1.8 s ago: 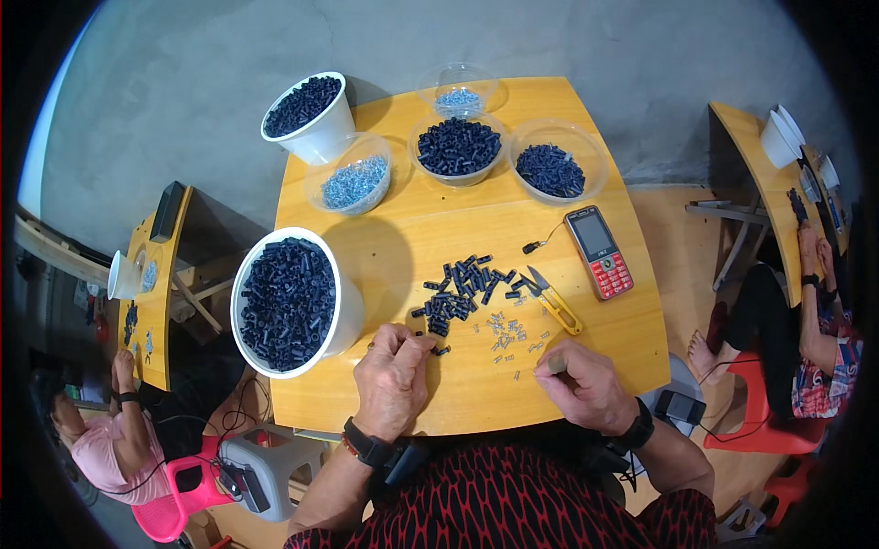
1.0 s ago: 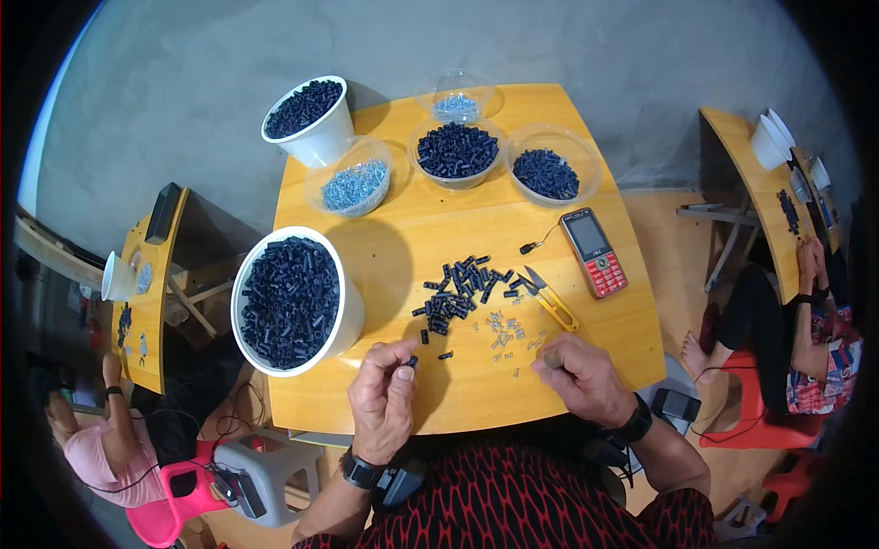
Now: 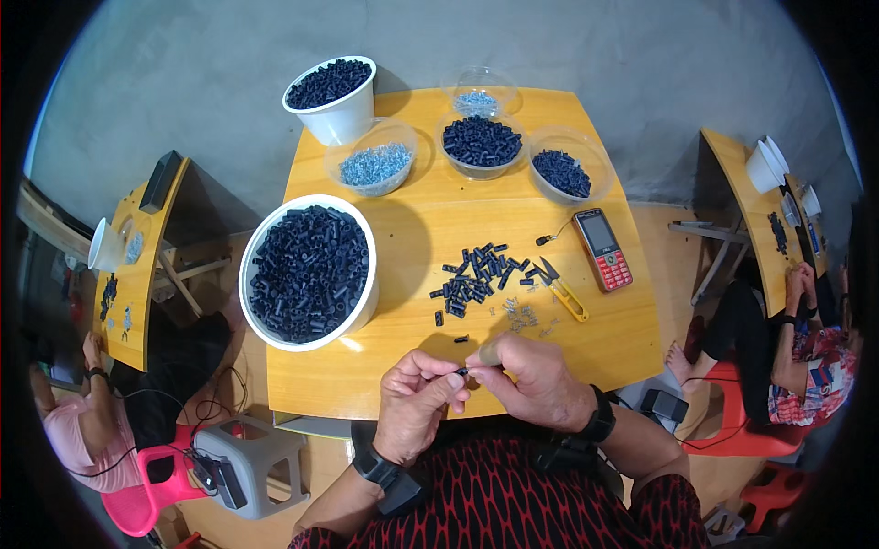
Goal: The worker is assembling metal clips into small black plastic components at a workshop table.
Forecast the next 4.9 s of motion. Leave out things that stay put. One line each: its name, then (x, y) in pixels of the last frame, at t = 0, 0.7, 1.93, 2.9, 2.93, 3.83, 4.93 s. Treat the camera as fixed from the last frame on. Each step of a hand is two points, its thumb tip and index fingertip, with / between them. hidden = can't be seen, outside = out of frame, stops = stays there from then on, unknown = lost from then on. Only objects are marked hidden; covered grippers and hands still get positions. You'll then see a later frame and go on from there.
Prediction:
small black plastic insert: (461, 339) (461, 339) (457, 358) (454, 360) (454, 360) (451, 357) hidden
right hand: (476, 374)/(482, 364) (473, 378)/(472, 371) (468, 361)/(462, 353) (466, 355)/(461, 354) (465, 356)/(462, 355) (466, 375)/(456, 341) (459, 396)/(462, 375)

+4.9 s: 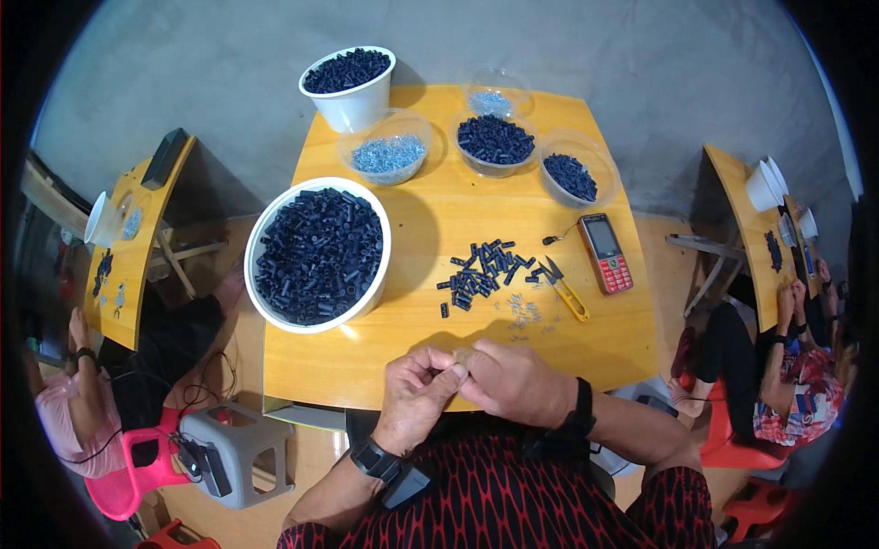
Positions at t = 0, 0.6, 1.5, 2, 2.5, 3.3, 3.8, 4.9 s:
small black plastic component: (444, 310) (457, 323) (476, 342) (477, 357) (472, 388) (470, 368) (473, 371) (456, 359)
left hand: (461, 367)/(463, 367) (225, 385)/(230, 386) (268, 386)/(268, 391) (331, 378)/(332, 374) (469, 393)/(463, 381) (466, 376)/(466, 365) (469, 375)/(465, 369) (454, 364)/(447, 359)
right hand: (461, 389)/(465, 368) (455, 320)/(456, 308) (485, 346)/(478, 340) (488, 357)/(482, 345) (517, 385)/(518, 378) (505, 374)/(503, 367) (493, 378)/(481, 361) (560, 336)/(559, 328)

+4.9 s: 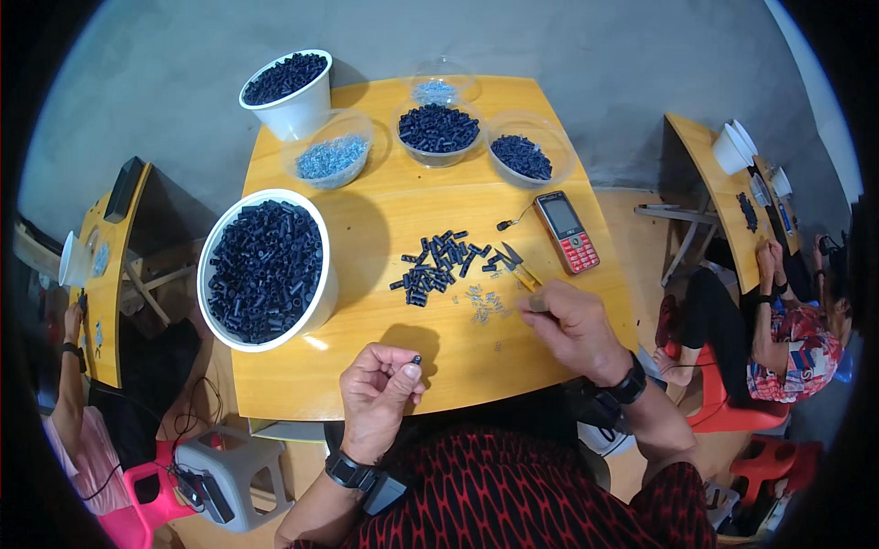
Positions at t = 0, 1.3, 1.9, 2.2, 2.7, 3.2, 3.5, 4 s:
small black plastic insert: hidden (419, 303) (411, 309) (407, 311) (416, 322) (414, 349) (414, 352) hidden
right hand: (526, 324)/(523, 316) (444, 304)/(429, 294) (420, 308)/(418, 300) (423, 313)/(419, 303) (430, 317)/(431, 313) (429, 345)/(436, 345) (436, 350)/(424, 348) (422, 362)/(422, 360)

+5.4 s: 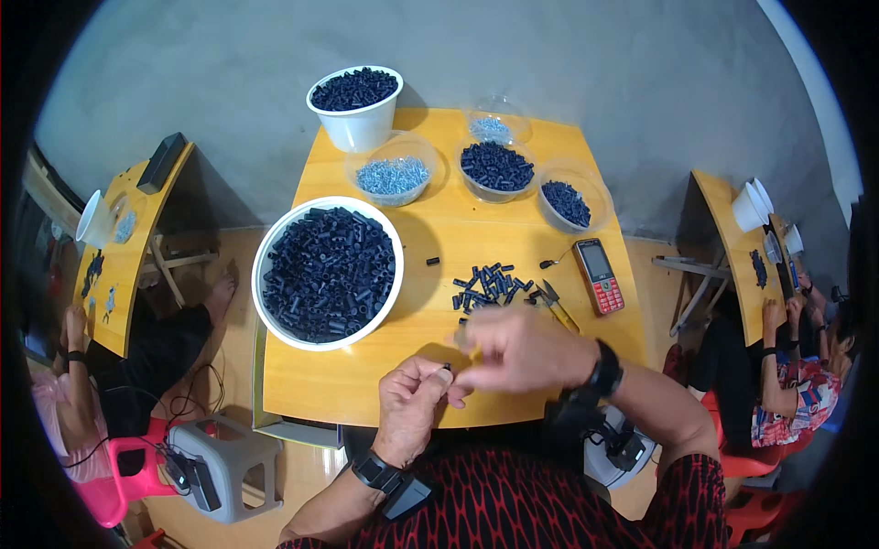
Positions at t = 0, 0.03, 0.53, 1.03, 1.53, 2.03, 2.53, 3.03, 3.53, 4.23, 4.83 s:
small black plastic component: (446, 366) (445, 368) (464, 378) (229, 364) hidden hidden hidden hidden hidden hidden hidden
small black plastic component: (433, 261) (433, 261) (432, 254) (502, 355) (495, 359) (508, 355) (492, 373) (477, 389) (471, 381) stops
left hand: (449, 376)/(451, 379) (448, 376)/(450, 379) (462, 384)/(463, 386) (233, 369)/(234, 367) (245, 392)/(251, 393) (346, 387)/(341, 382) (475, 410)/(469, 402) (472, 394)/(466, 389) stops
right hand: (469, 361)/(469, 346) (470, 337)/(470, 324) (446, 256)/(447, 254) (506, 360)/(512, 353) (501, 365)/(502, 360) (509, 362)/(503, 352) (493, 411)/(494, 403) (565, 352)/(561, 345) (509, 384)/(508, 377) (482, 386)/(482, 379) (485, 391)/(479, 383)

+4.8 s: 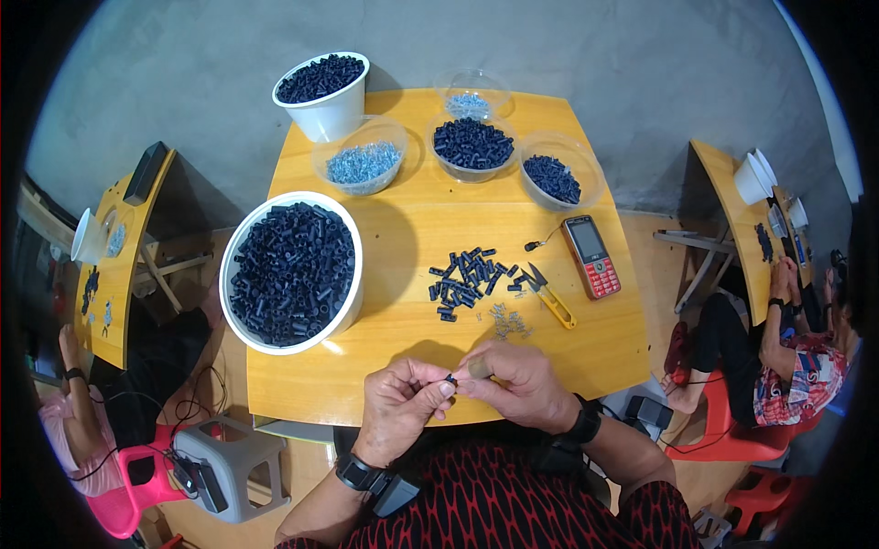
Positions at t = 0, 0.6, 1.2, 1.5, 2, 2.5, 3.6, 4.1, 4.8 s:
small black plastic insert: hidden hidden hidden hidden hidden (471, 280) (443, 365) (445, 364) hidden
right hand: (466, 386)/(460, 378) (481, 301)/(480, 295) (482, 293)/(477, 288) (474, 293)/(476, 290) (473, 294)/(473, 289) (485, 287)/(485, 281) (451, 373)/(454, 364) (456, 377)/(443, 357) (446, 399)/(445, 370)

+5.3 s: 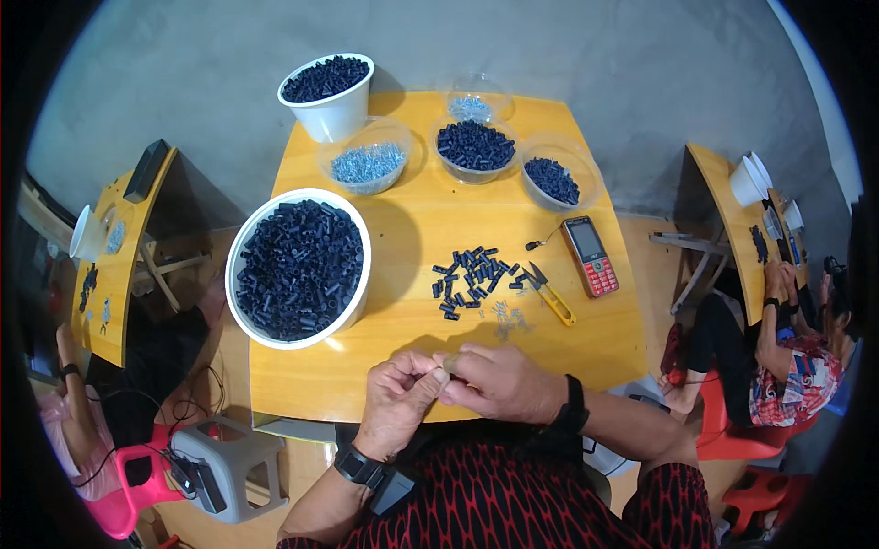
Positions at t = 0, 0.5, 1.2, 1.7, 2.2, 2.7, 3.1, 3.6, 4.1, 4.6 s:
small black plastic component: hidden hidden (489, 322) (475, 346) (468, 363) (460, 379) (459, 374) (451, 366) (450, 363) hidden
left hand: (442, 372)/(444, 374) (344, 371)/(340, 370) (257, 392)/(263, 398) (271, 391)/(265, 387) (465, 408)/(458, 404) (456, 378)/(458, 377) (452, 376)/(457, 369) (445, 368)/(446, 362) (443, 365)/(444, 361) (449, 374)/(447, 369)
right hand: (443, 394)/(457, 376) (479, 309)/(480, 306) (498, 329)/(489, 313) (482, 359)/(479, 344) (482, 410)/(479, 404) (551, 310)/(551, 310) (543, 305)/(550, 303) (483, 358)/(478, 348) (462, 364)/(458, 356) (463, 371)/(462, 367)

